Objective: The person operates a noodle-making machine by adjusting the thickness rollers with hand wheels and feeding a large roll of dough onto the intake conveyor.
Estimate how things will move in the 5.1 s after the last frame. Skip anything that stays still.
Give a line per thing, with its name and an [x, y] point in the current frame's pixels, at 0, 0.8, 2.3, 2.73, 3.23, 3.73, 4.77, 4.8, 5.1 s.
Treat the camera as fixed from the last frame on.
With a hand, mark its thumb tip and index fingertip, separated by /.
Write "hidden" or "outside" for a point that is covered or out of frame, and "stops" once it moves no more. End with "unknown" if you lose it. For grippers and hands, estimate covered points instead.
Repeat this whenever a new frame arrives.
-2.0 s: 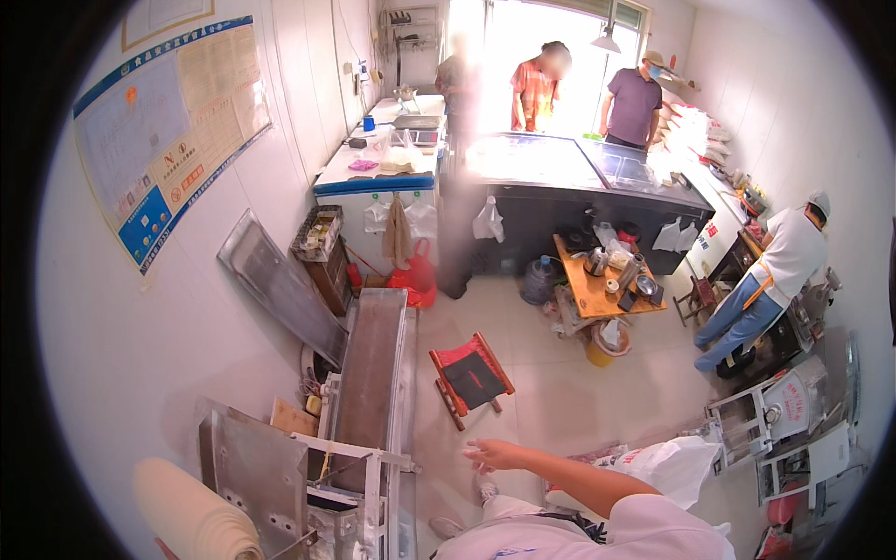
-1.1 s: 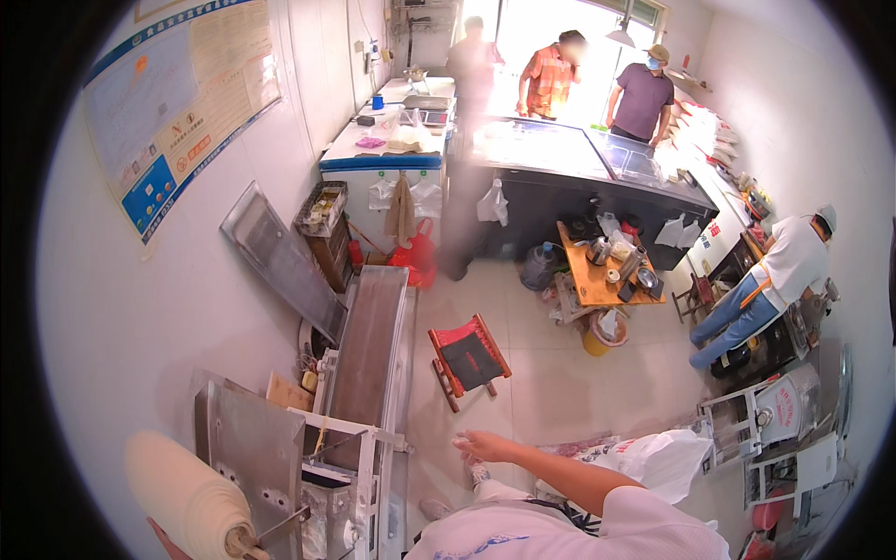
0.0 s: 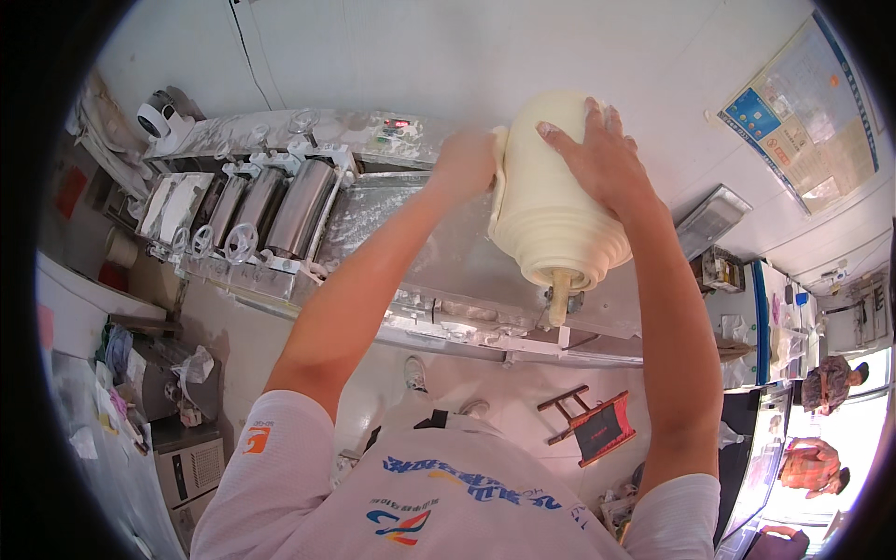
large roll of dough sheet: [557, 189] [573, 197] [568, 197] [567, 208] [544, 218] [566, 212] [565, 192] stops
left hand: [501, 146]/[488, 159] [448, 219]/[445, 217] [414, 235]/[428, 202] [421, 236]/[423, 197] [446, 236]/[443, 200] [437, 231]/[419, 201] [339, 290]/[347, 279] [327, 299]/[335, 289] [309, 342]/[314, 332]
right hand: [547, 131]/[599, 107] [556, 119]/[615, 112] [592, 118]/[627, 129] [610, 131]/[622, 146] [666, 269]/[653, 248] [471, 298]/[477, 282] [436, 276]/[420, 266] [433, 259]/[416, 249] [383, 238]/[380, 210]

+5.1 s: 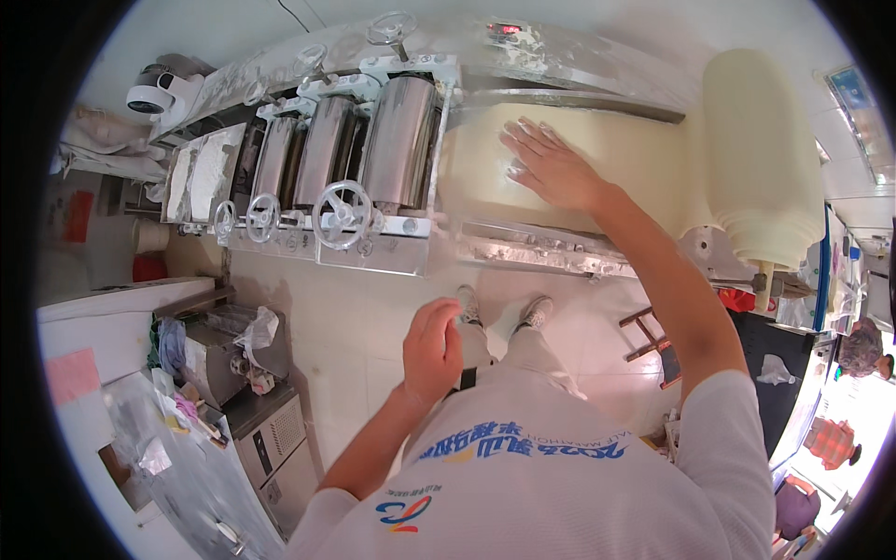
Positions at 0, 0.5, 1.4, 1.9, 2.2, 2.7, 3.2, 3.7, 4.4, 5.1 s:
red and black folding stool: [655, 347] [655, 347] [655, 347] [655, 347] [673, 352] [679, 390] [687, 406] [642, 374] stops
left hand: [449, 322]/[458, 311] [444, 335]/[450, 325] [469, 62]/[505, 55] [508, 316]/[504, 317] [454, 404]/[450, 410] [543, 412]/[534, 416] [518, 371]/[516, 367] [565, 175]/[518, 139] [537, 216]/[538, 168] [529, 208]/[535, 206]
right hand: [518, 175]/[510, 141] [475, 189]/[469, 156] [489, 93]/[476, 57] [646, 357]/[635, 354] [676, 378]/[670, 378] [679, 405]/[677, 404] [665, 402]/[668, 400] [620, 367]/[613, 348] [521, 36]/[526, 31] [514, 36]/[519, 33]

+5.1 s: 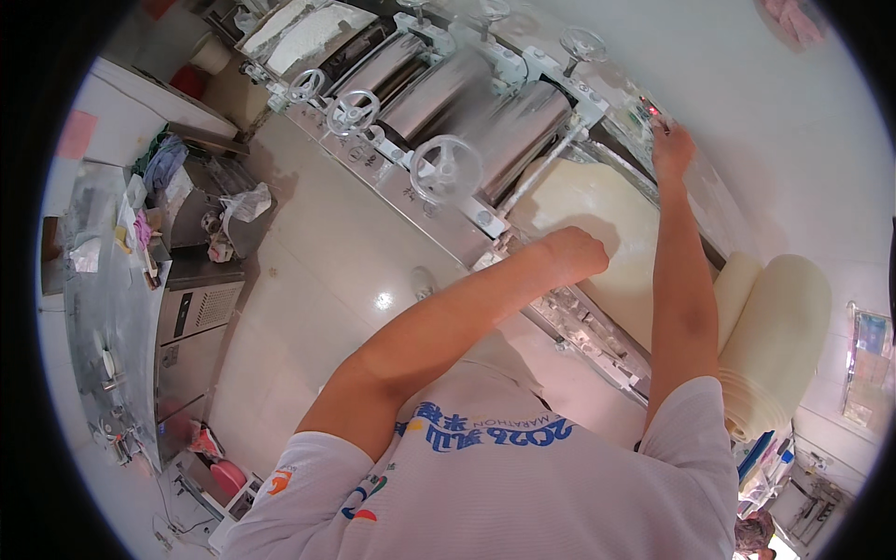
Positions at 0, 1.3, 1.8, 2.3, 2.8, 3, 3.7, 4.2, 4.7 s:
left hand: [575, 265]/[579, 266] [566, 259]/[575, 262] [545, 242]/[553, 243] [543, 238]/[549, 239] [572, 244]/[579, 236] [626, 272]/[645, 255] [647, 304]/[667, 273] [637, 295]/[656, 255] [588, 264]/[581, 222]
right hand: [654, 119]/[659, 119] [581, 178]/[586, 158] [557, 158]/[566, 153] [562, 160]/[560, 153] [604, 219]/[622, 188] [788, 351]/[809, 330] [788, 353]/[828, 335] [777, 361]/[817, 348] [681, 164]/[684, 165]

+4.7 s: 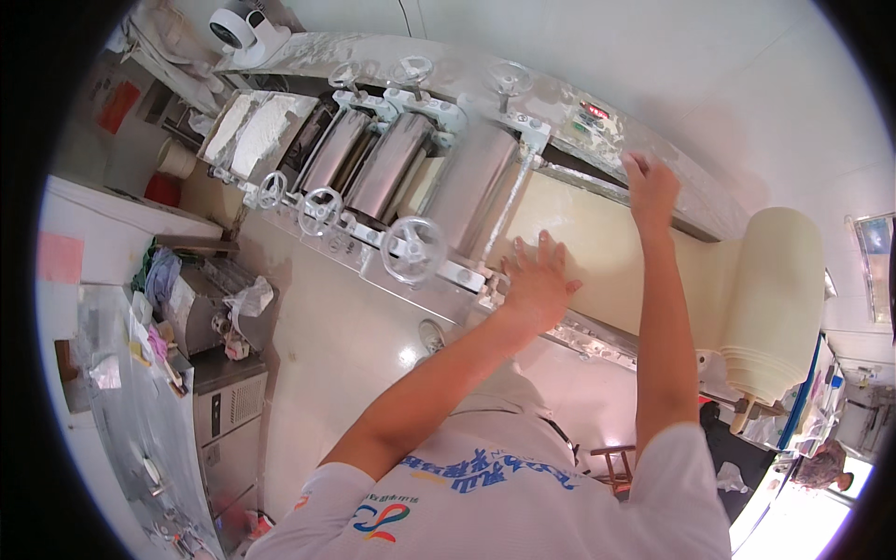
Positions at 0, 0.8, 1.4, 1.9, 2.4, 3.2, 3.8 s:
left hand: [574, 283]/[557, 245] [368, 347]/[376, 346] [244, 319]/[246, 321] [197, 271]/[202, 274] [231, 147]/[240, 149] [240, 137]/[250, 131] [243, 139]/[254, 136]
right hand: [632, 159]/[636, 158] [590, 199]/[585, 192] [255, 234]/[265, 241] [258, 198]/[265, 207] [266, 212]/[273, 211] [262, 289]/[262, 300] [261, 297]/[267, 307]

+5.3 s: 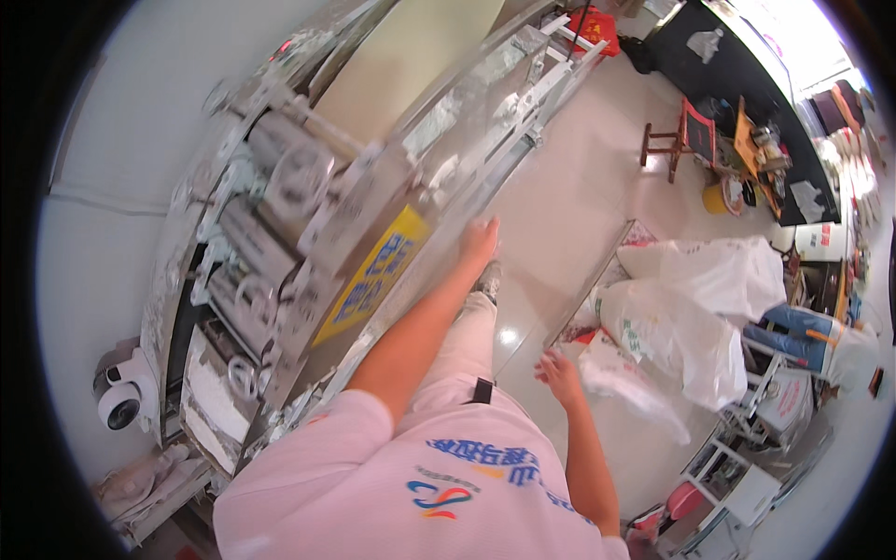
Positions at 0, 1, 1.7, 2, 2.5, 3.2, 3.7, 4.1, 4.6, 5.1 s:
long metal tray: hidden hidden [511, 61] [517, 53] [518, 81] [532, 57] [535, 60] [547, 52] stops
left hand: [492, 223]/[485, 233] [559, 77]/[551, 69] [487, 58]/[480, 58] [493, 46]/[486, 51] [493, 45]/[483, 48] [493, 48]/[482, 52] [493, 49]/[480, 53] [491, 52]/[480, 57] [514, 47]/[504, 36] [591, 113]/[587, 108]
right hand: [545, 356]/[544, 351] [639, 114]/[634, 120] [578, 82]/[576, 89] [543, 78]/[534, 77] [500, 118]/[481, 115] [514, 95]/[498, 86] [525, 78]/[513, 67] [521, 68]/[513, 57] [521, 73]/[510, 61] [546, 67]/[536, 55]

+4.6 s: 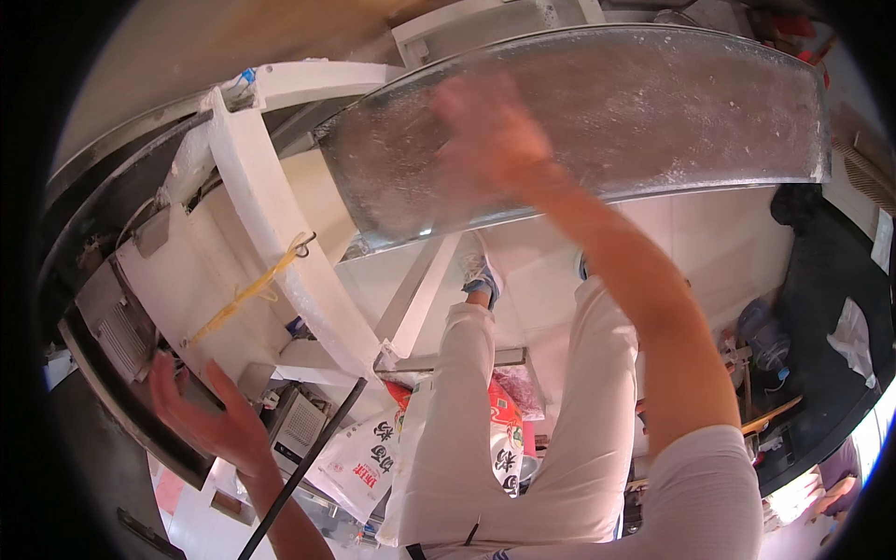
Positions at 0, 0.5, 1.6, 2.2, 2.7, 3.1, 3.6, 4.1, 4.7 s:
long metal tray: [574, 126] [574, 126] [449, 156] [377, 186] [377, 186] hidden hidden hidden hidden
left hand: [200, 358]/[165, 353] [377, 434]/[379, 424] [406, 435]/[406, 425] [551, 374]/[569, 340] [703, 177]/[716, 162] [496, 449]/[488, 436] [332, 452]/[337, 447] [334, 465]/[339, 466] [260, 422]/[264, 420]
right hand: [458, 139]/[454, 90] [548, 152]/[554, 102] [570, 110]/[606, 73] [737, 242]/[772, 187] [861, 267]/[809, 134] [759, 298]/[763, 295] [388, 428]/[407, 415] [127, 433]/[105, 420] [129, 394]/[92, 363]

